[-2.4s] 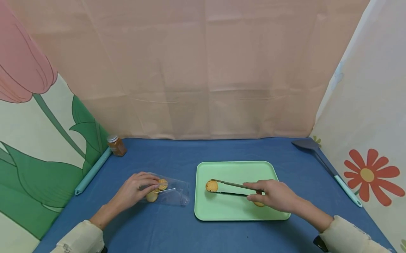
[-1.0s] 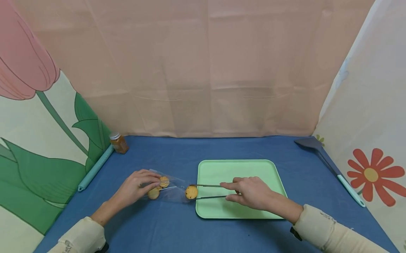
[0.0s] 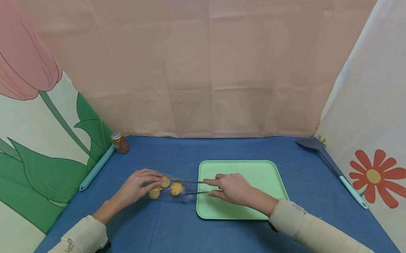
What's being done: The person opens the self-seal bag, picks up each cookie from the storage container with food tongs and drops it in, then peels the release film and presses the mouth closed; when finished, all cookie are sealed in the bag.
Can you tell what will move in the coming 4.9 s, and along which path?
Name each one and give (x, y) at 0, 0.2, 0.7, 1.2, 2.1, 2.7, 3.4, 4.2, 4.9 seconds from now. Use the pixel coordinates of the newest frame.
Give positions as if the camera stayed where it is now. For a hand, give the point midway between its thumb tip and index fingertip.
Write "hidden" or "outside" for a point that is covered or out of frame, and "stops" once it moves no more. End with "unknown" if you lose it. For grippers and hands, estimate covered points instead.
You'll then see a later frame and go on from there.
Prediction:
metal food tongs: (207, 188) (200, 187) (190, 187) (186, 187) (208, 188) (251, 193) (290, 207) (298, 209) (296, 206)
round cookie with dark specks: (176, 188) (170, 188) (159, 188) (156, 189) hidden hidden hidden hidden hidden
right hand: (204, 189) (196, 188) (185, 188) (180, 189) (206, 190) (250, 195) (287, 210) (297, 213) (295, 212)

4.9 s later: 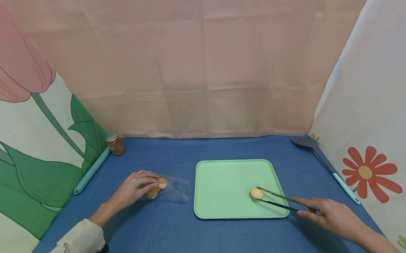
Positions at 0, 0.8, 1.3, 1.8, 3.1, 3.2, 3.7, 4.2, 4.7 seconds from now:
metal food tongs: (292, 204) (266, 194) (244, 193) (229, 194) (203, 188) (201, 187) (191, 186) (186, 187) (185, 187)
round pale cookie: (256, 193) (230, 185) (209, 187) (195, 192) (172, 188) (169, 188) (159, 186) (154, 189) (153, 190)
right hand: (291, 209) (265, 196) (243, 194) (228, 195) (200, 190) (198, 189) (187, 188) (180, 188) (179, 189)

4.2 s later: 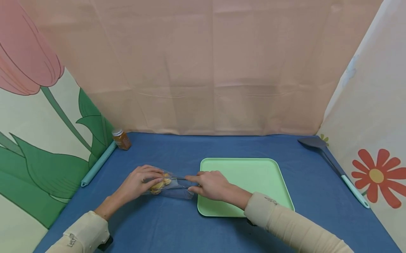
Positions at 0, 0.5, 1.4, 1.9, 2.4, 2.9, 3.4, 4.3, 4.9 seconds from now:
metal food tongs: (190, 184) (189, 184) (221, 187) (262, 183) (304, 181) (321, 184) (320, 186) (319, 193) (319, 193)
right hand: (184, 185) (183, 185) (217, 188) (260, 185) (300, 182) (318, 185) (318, 185) (234, 177) (194, 179)

